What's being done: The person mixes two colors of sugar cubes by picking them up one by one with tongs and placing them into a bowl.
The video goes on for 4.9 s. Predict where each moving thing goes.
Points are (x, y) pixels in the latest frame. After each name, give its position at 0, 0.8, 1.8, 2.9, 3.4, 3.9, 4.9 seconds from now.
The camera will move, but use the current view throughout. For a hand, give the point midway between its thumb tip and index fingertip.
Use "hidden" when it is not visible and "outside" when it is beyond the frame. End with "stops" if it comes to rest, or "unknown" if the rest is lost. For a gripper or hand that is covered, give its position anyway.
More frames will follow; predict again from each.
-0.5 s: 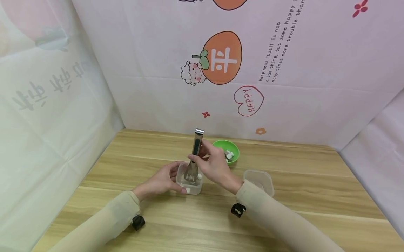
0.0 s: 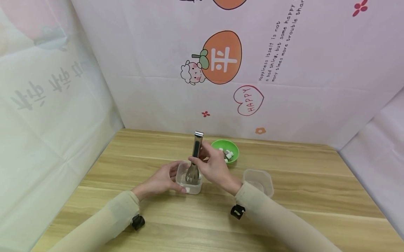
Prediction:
metal tongs with black grip: (196, 157) (199, 152) (235, 129) (235, 133) (221, 139) (203, 150) (196, 157)
right hand: (195, 155) (199, 149) (237, 124) (237, 126) (222, 136) (204, 148) (194, 154)

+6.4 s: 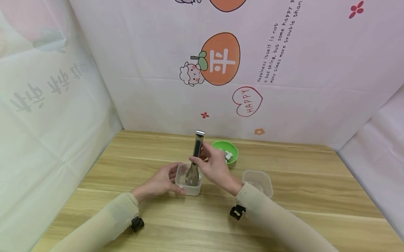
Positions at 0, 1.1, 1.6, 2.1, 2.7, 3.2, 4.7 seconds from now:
metal tongs with black grip: (196, 158) (232, 129) (232, 128) (233, 126) (211, 142) (196, 159) (193, 161)
right hand: (195, 156) (233, 123) (235, 123) (236, 121) (212, 139) (196, 158) (193, 160)

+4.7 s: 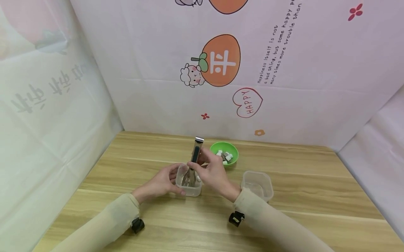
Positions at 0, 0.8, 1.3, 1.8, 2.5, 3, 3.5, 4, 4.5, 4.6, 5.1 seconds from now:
metal tongs with black grip: (194, 162) (211, 144) (233, 130) (240, 129) (236, 130) (213, 139) (196, 157) (192, 161) (191, 163) (192, 161) (195, 161)
right hand: (194, 161) (212, 141) (235, 125) (243, 125) (238, 125) (212, 138) (195, 155) (191, 161) (191, 160) stops

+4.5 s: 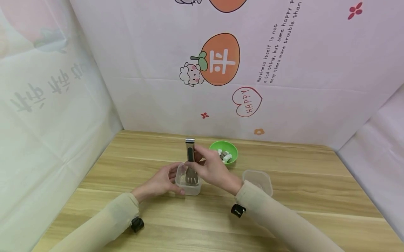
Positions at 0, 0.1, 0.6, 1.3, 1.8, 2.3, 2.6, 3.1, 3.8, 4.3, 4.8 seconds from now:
metal tongs with black grip: (191, 162) (191, 160) (194, 160) (195, 160) (198, 156) (217, 137) (227, 131) (231, 131) (235, 134) (257, 140) (275, 152)
right hand: (190, 159) (190, 159) (193, 158) (194, 158) (198, 154) (217, 134) (229, 127) (232, 127) (236, 129) (256, 136) (272, 152)

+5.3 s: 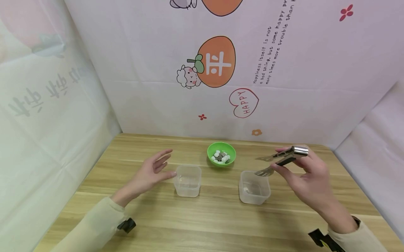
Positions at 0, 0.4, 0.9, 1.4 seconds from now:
metal tongs with black grip: (282, 160) (295, 161) (301, 159) (286, 170)
right hand: (278, 158) (288, 163) (301, 158) (295, 166)

